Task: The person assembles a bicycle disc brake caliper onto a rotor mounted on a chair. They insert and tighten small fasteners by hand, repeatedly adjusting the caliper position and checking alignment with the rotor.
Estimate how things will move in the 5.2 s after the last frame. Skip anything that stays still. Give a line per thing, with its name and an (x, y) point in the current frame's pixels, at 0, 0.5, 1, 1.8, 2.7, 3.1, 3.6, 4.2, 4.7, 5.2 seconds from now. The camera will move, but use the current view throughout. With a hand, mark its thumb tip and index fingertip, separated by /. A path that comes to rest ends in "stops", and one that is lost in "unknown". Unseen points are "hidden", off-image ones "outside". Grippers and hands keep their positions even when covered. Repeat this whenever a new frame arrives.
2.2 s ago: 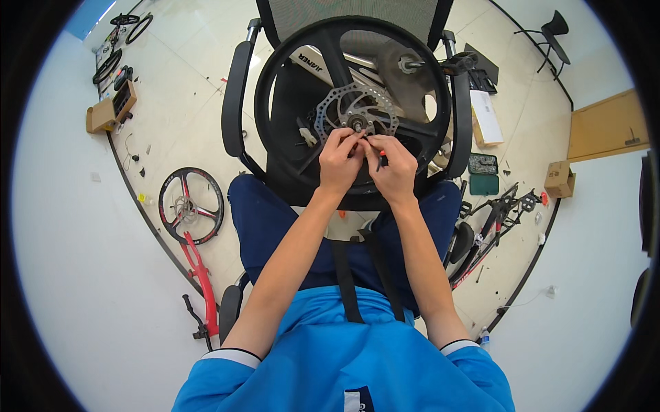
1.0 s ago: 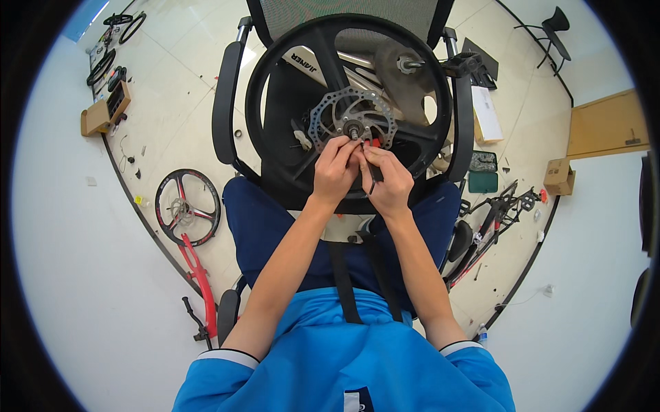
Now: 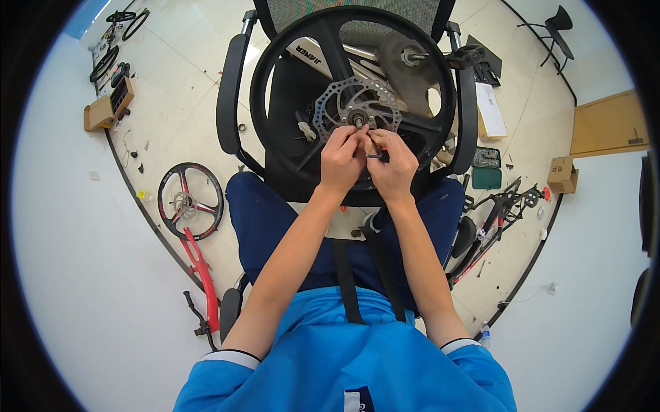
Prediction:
black L-shaped hex key: (375, 156) (378, 153) (371, 149) (380, 150) (378, 155) (379, 157) (379, 149) (374, 152) (414, 159) (406, 189)
right hand: (365, 139)/(374, 136) (372, 147)/(369, 135) (369, 138)/(370, 131) (364, 139)/(373, 137) (369, 145)/(367, 134) (368, 141)/(372, 132) (362, 143)/(373, 142) (368, 148)/(367, 140) (399, 145)/(403, 143) (387, 182)/(388, 180)

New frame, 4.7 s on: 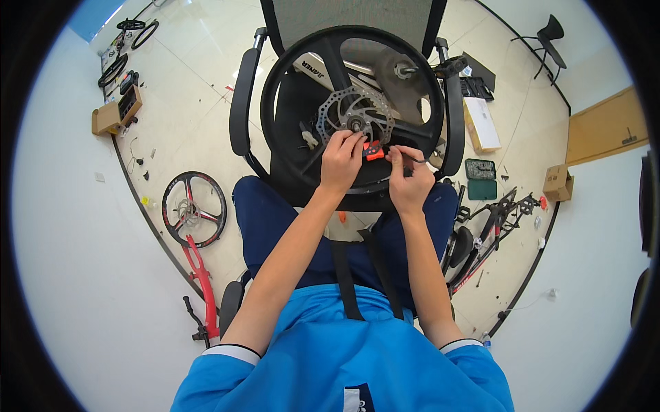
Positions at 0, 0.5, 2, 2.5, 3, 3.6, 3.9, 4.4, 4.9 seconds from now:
black L-shaped hex key: (406, 161) (401, 191) hidden hidden (389, 118) (368, 122) (369, 108) stops
left hand: (362, 139)/(359, 133) (358, 138)/(355, 136) (368, 177)/(368, 170) (358, 86)/(346, 76) (362, 97)/(346, 104) (364, 97)/(349, 103) (365, 97)/(357, 99) (367, 98)/(354, 102) (364, 111)/(353, 94)
right hand: (392, 149)/(396, 147) (383, 185)/(384, 184) (372, 174)/(369, 177) (410, 121)/(405, 129) (400, 105)/(393, 110) (367, 127)/(374, 125) (373, 127)/(378, 119) (379, 118)/(376, 112) (385, 122)/(383, 113)

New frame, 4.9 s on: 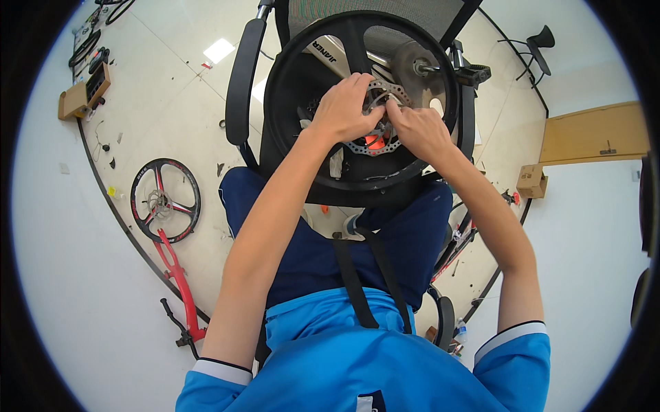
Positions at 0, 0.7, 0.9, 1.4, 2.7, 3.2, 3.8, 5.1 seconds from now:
black L-shaped hex key: (387, 108) (391, 116) (390, 121) (385, 119) (387, 114) (384, 115) (386, 123) (413, 132)
left hand: (383, 105)/(370, 84) (382, 107)/(363, 92) (383, 107)/(362, 91) (374, 108)/(377, 89) (371, 113)/(383, 107) stops
right hand: (398, 118)/(397, 109) (391, 125)/(398, 116) (388, 126)/(399, 126) (383, 126)/(390, 129) (388, 123)/(391, 124) (384, 126)/(387, 129) (385, 130)/(380, 134) (393, 123)/(394, 113)

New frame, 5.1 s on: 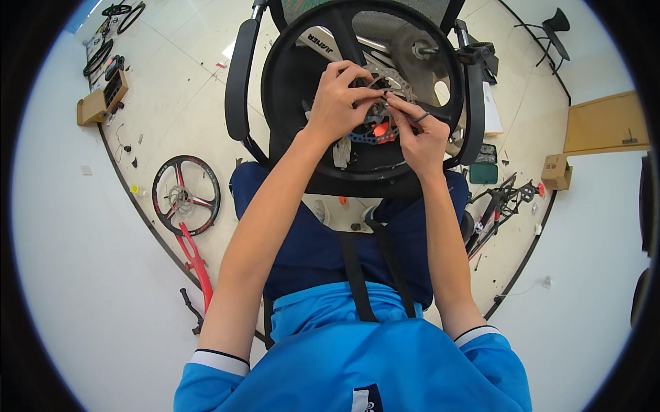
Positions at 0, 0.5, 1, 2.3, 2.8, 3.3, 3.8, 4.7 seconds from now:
black L-shaped hex key: (412, 115) (392, 105) (389, 98) hidden (395, 94) hidden hidden (392, 90)
left hand: (372, 99)/(381, 92) (371, 102)/(380, 94) (372, 104)/(379, 94) (378, 99)/(383, 88) (379, 100)/(386, 90) (375, 103)/(382, 96) (374, 106)/(382, 98) (389, 99)/(389, 91)

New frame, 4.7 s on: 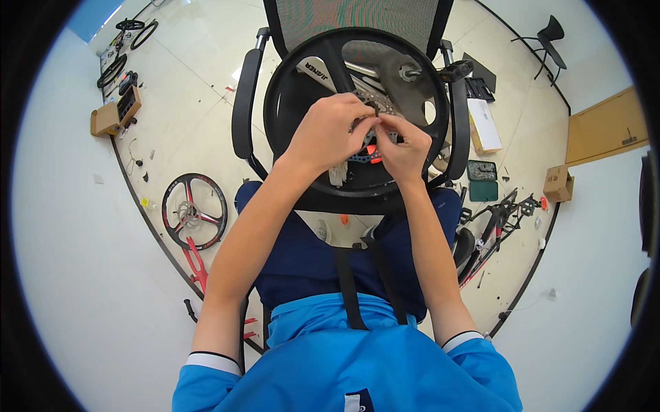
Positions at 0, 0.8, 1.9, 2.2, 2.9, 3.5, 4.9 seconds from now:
black L-shaped hex key: (375, 111) (364, 138) (371, 112) (367, 115) (383, 119) (385, 122) (383, 114)
left hand: (371, 119)/(371, 112) (362, 145)/(364, 134) (366, 123)/(361, 123) (367, 124)/(361, 125) (359, 128)/(360, 127) (373, 130)/(369, 129) (374, 131)/(371, 127)
right hand: (375, 123)/(377, 112) (363, 129)/(369, 122) (388, 108)/(383, 104) (380, 103)/(378, 98) (388, 125)/(397, 121) (398, 122)/(402, 116) (394, 119)/(398, 113)

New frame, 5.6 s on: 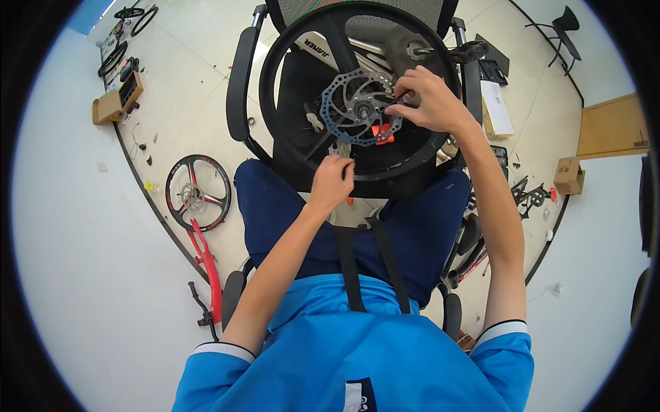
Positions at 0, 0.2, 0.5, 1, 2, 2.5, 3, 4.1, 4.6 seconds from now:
black L-shaped hex key: (397, 99) (404, 121) (412, 152) (415, 166) (409, 174) (406, 174) hidden (405, 150) (387, 113)
left hand: (350, 164)/(350, 161) (359, 159)/(358, 151) (360, 158)/(359, 152) (371, 127)/(366, 121) (370, 123)/(363, 115) (363, 124)/(365, 115) stops
right hand: (391, 111)/(403, 101) (378, 123)/(395, 112) (414, 146)/(412, 153) (415, 171)/(409, 175) (410, 181)/(404, 183) (408, 181)/(402, 183) unknown

